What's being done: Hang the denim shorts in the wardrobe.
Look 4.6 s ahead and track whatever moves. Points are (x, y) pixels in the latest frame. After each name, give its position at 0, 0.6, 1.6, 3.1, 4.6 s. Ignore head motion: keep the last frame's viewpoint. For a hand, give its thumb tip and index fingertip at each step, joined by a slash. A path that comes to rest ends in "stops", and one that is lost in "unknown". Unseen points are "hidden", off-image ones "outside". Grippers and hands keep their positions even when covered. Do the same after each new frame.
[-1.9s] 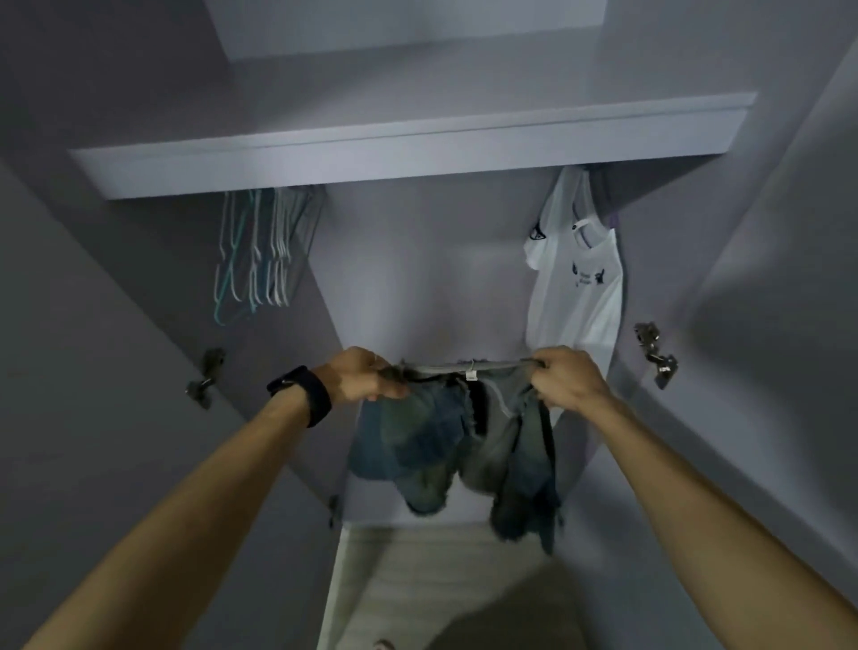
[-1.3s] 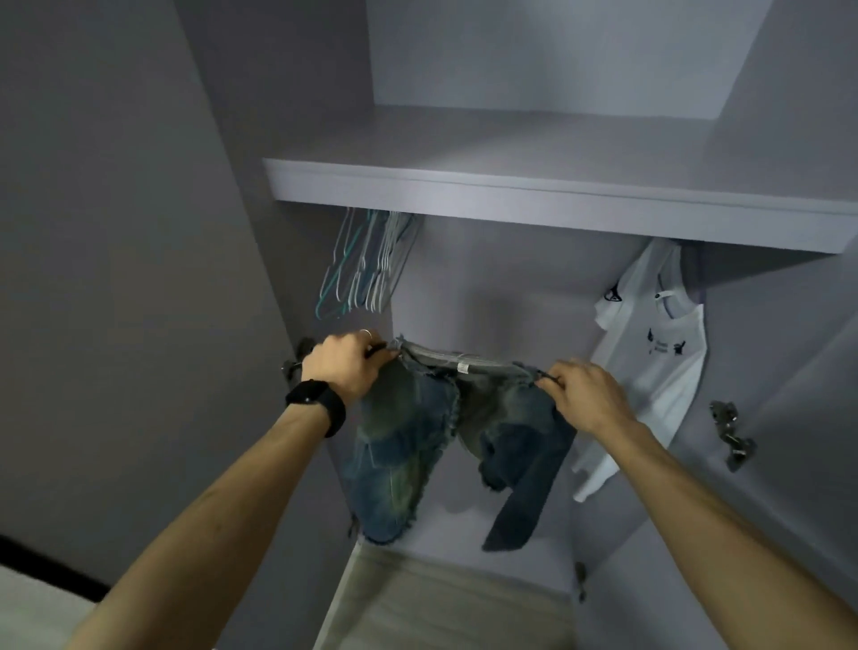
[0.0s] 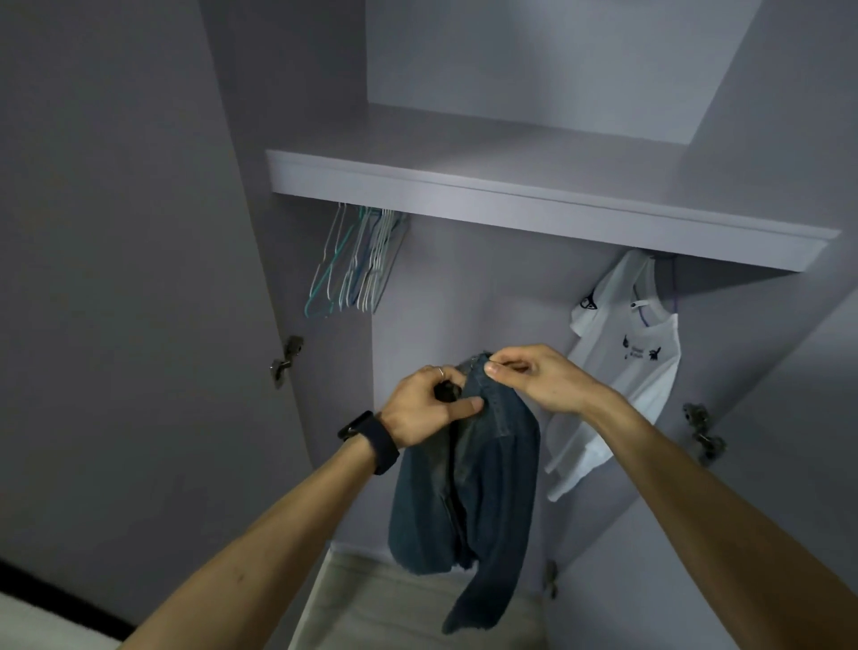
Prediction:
frayed blue denim garment: (466, 482) (453, 441) (353, 448) (278, 450) (437, 500)
white wire hanger: hidden hidden hidden (447, 268) (536, 409)
left hand: (483, 402)/(471, 398) (410, 358)/(388, 341) (319, 339)/(306, 333) (209, 371)/(220, 350) (424, 442)/(468, 397)
right hand: (485, 367)/(481, 378) (543, 370)/(547, 382) (412, 325)/(407, 324) (447, 288)/(445, 307) (564, 377)/(565, 405)

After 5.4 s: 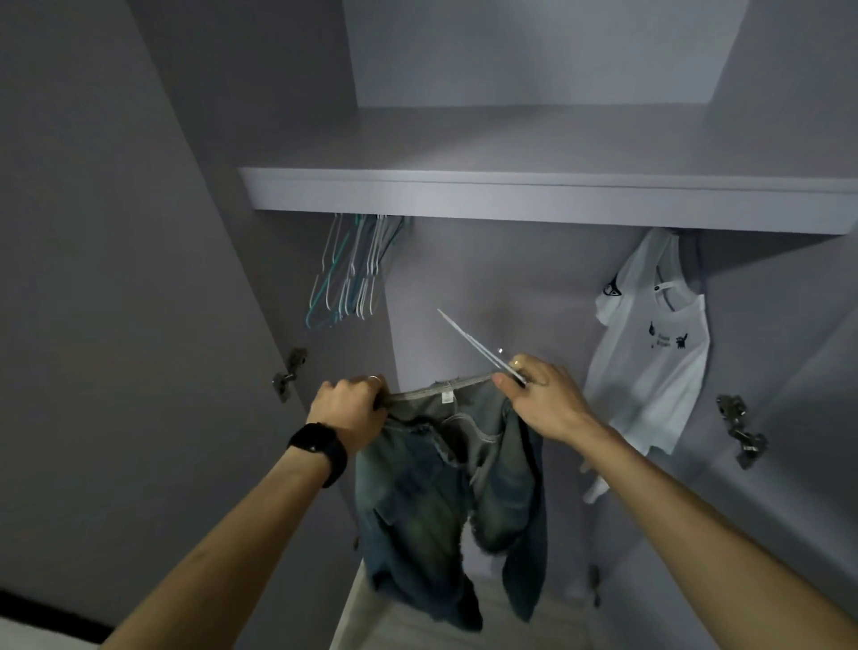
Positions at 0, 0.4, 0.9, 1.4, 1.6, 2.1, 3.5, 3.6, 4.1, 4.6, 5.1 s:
frayed blue denim garment: (449, 489) (464, 462) (458, 506) (453, 515) (458, 506) (458, 486) (421, 407) (405, 412) (388, 434) (452, 438) (464, 426)
white wire hanger: (499, 365) (532, 373) (549, 389) (563, 464) (563, 512) (539, 478) (491, 326) (474, 312) (412, 314) (420, 343) (478, 358)
left hand: (380, 404)/(382, 394) (370, 416)/(376, 413) (402, 456)/(393, 440) (436, 407)/(435, 408) (454, 409)/(451, 412) (462, 390)/(461, 389) (444, 315)/(439, 307) (424, 306)/(417, 300) (359, 308)/(349, 304) (370, 327)/(355, 328) (412, 365)/(415, 354)
right hand: (499, 374)/(516, 389) (532, 375)/(546, 390) (547, 390)/(555, 402) (567, 447)/(558, 459) (559, 505)/(551, 508) (536, 451)/(528, 460) (466, 398)/(469, 382) (441, 380)/(448, 365) (445, 375)/(458, 355) (565, 397)/(567, 398) (538, 318)/(545, 324)

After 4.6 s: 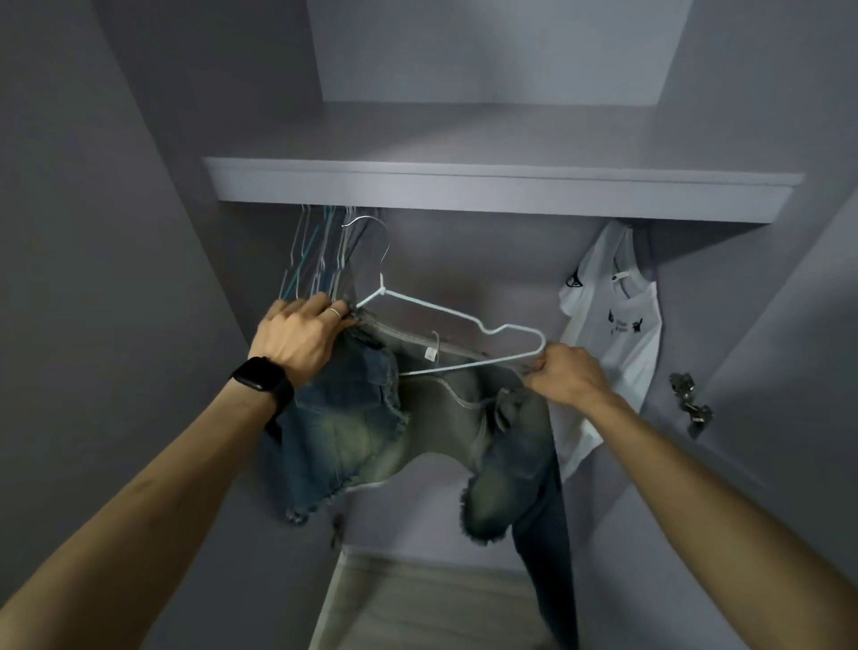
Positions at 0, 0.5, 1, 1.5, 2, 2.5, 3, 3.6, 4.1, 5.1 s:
frayed blue denim garment: (429, 422) (441, 410) (416, 444) (391, 429) (388, 435) (406, 402) (433, 416) (415, 397) (400, 405) (422, 418)
white wire hanger: (395, 331) (452, 344) (439, 354) (398, 350) (416, 350) (419, 333) (405, 345) (442, 305) (421, 316) (456, 335)
left hand: (345, 316)/(330, 319) (388, 352)/(391, 343) (407, 329)/(404, 325) (357, 340)/(353, 333) (377, 342)/(374, 338) (338, 325)/(335, 329) (410, 311)/(394, 324) (455, 259)/(442, 274) (425, 279)/(411, 291) (467, 307)/(451, 318)
right hand: (534, 379)/(536, 380) (507, 304)/(514, 310) (462, 421)/(460, 396) (459, 349)/(461, 351) (452, 316)/(449, 314) (477, 320)/(488, 332) (472, 331)/(478, 344) (482, 333)/(507, 365) (501, 331)/(519, 349) (463, 331)/(469, 327)

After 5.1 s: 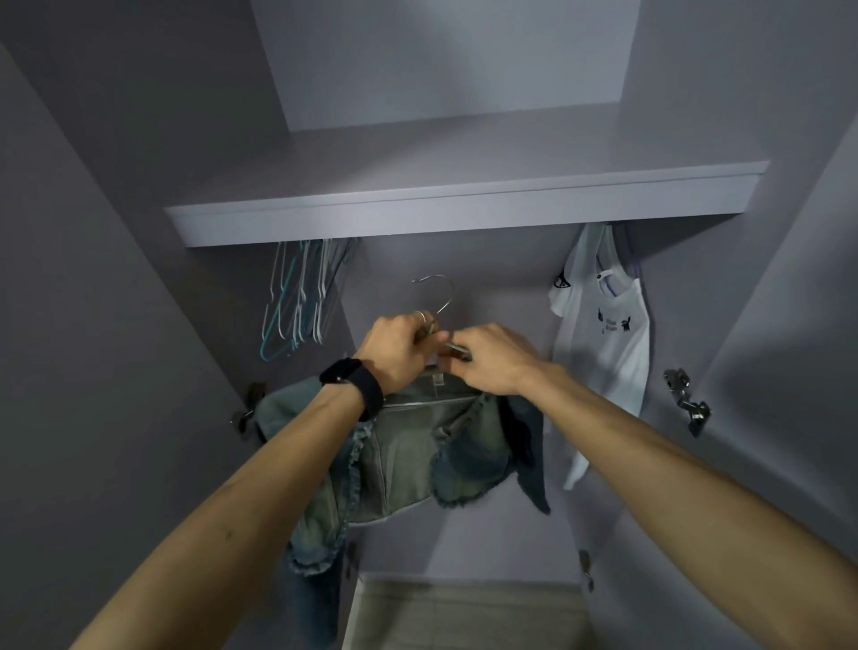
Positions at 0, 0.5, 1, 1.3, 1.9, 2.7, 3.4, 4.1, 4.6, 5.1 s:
frayed blue denim garment: (409, 449) (437, 476) (440, 424) (447, 424) (462, 443) (435, 450) (433, 437) (448, 467) (463, 458) (531, 446)
white wire hanger: (436, 359) (451, 378) (460, 356) (467, 350) (471, 365) (423, 369) (434, 369) (432, 388) (456, 385) (510, 355)
left hand: (443, 330)/(428, 343) (376, 396)/(354, 421) (371, 374)/(364, 363) (351, 380)/(345, 381) (340, 410)/(335, 408) (403, 352)/(406, 361) (434, 344)/(418, 361) (440, 350)/(428, 373) (466, 349)/(446, 367) (454, 284)/(453, 221)
right hand: (443, 354)/(449, 348) (441, 358)/(451, 365) (446, 325)/(473, 347) (450, 313)/(477, 339) (456, 325)/(487, 351) (503, 362)/(508, 369) (465, 360)/(462, 345) (531, 400)/(519, 387) (510, 402)/(519, 407) (558, 375)/(567, 387)

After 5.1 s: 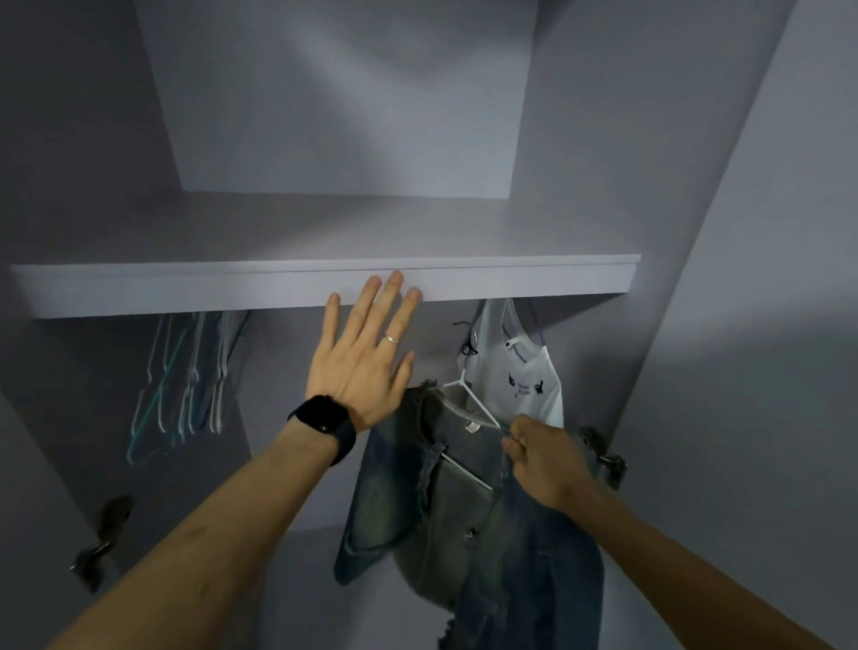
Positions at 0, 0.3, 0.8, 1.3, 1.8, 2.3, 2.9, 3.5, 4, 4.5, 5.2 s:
frayed blue denim garment: (476, 516) (496, 461) (496, 418) (498, 423) (454, 568) (454, 568) (442, 576) (435, 568) (432, 485) (441, 468) (454, 511)
white wire hanger: (459, 422) (481, 385) (496, 347) (497, 345) (438, 547) (438, 547) (403, 578) (412, 549) (419, 420) (443, 394) (441, 442)
left hand: (408, 353)/(405, 291) (434, 316)/(430, 267) (436, 318)/(432, 275) (434, 318)/(429, 275) (434, 411)/(453, 363) (400, 592)/(393, 555) (376, 647)/(370, 622) (367, 623)/(359, 604) (368, 455)/(350, 425) (331, 381)/(324, 395) (362, 432)/(346, 408)
right hand: (507, 437)/(521, 450) (507, 399)/(510, 406) (520, 343)/(527, 350) (537, 357)/(544, 357) (493, 446)/(497, 448) (451, 574)/(455, 575) (410, 624)/(426, 618) (440, 604)/(445, 585) (467, 470)/(469, 469) (501, 423)/(501, 421) (489, 425)/(482, 417)

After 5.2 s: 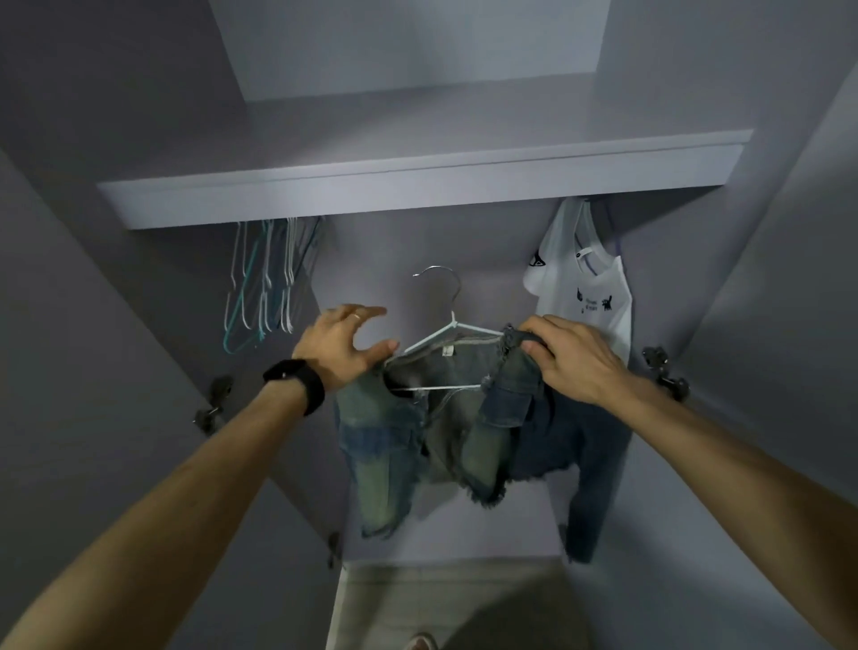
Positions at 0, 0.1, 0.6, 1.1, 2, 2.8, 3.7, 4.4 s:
frayed blue denim garment: (476, 422) (470, 418) (491, 433) (466, 423) (467, 384) (438, 417) (407, 439) (519, 400)
white wire hanger: (452, 355) (455, 360) (493, 359) (455, 347) (471, 281) (412, 332) (416, 370) (497, 326)
left hand: (395, 343)/(384, 319) (419, 342)/(409, 355) (411, 316)/(396, 344) (432, 314)/(413, 333) (394, 268)/(386, 263) (347, 329)/(336, 333) (360, 337)/(350, 337) (446, 255)/(451, 181)
right hand: (528, 344)/(521, 336) (534, 344)/(527, 336) (563, 347)/(553, 338) (523, 332)/(514, 321) (565, 305)/(556, 285) (506, 344)/(510, 322) (486, 358)/(496, 364) (567, 345)/(567, 345)

